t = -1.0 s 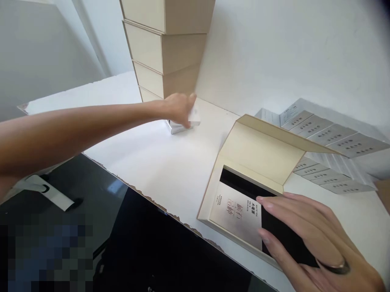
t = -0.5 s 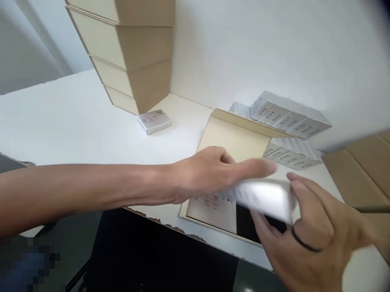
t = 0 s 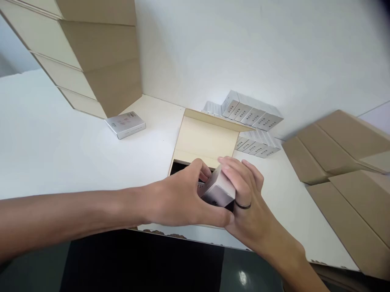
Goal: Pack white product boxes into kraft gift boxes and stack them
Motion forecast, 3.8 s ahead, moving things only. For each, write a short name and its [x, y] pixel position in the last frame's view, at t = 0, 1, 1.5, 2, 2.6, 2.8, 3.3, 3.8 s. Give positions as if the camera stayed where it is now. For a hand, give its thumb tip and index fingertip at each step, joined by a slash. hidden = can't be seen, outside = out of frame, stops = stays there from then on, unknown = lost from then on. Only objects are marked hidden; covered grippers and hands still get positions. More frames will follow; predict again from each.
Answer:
white product box: [218, 188] [241, 185] [224, 199] [229, 203] hidden hidden hidden hidden
white product box: [126, 124] [126, 124] [127, 120] [193, 136] [239, 218] [234, 217] [224, 213] [225, 211]
right hand: [219, 194]/[220, 172] [231, 197]/[241, 163] [224, 211]/[216, 185] [261, 214]/[258, 202] [234, 236]/[234, 196] [229, 240]/[219, 196] [230, 238]/[211, 206] [233, 230]/[216, 215]

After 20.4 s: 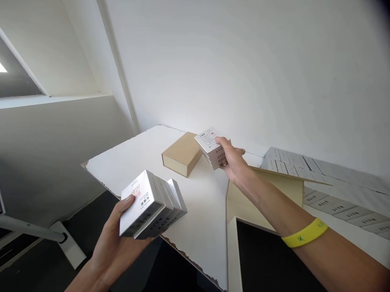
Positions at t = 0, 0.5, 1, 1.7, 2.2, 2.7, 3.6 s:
stack of white product boxes: [213, 148] [214, 153] [216, 159] [225, 165] stops
stack of white product boxes: [152, 206] [173, 204] [176, 167] [226, 136] [225, 135] [223, 134] outside
left hand: [137, 195]/[147, 186] [163, 192]/[171, 193] [168, 151]/[175, 154] [234, 119]/[222, 130] unknown

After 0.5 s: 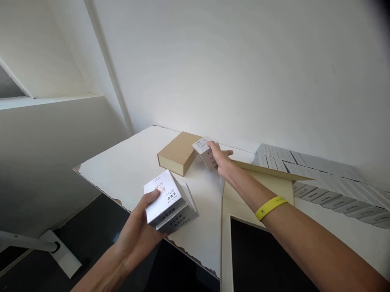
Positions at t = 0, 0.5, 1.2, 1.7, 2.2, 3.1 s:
stack of white product boxes: [208, 152] [210, 157] [219, 162] stops
stack of white product boxes: [170, 203] [171, 167] [219, 135] [217, 135] [216, 134] outside
left hand: [160, 191]/[168, 192] [164, 151]/[170, 154] [226, 119]/[215, 129] unknown

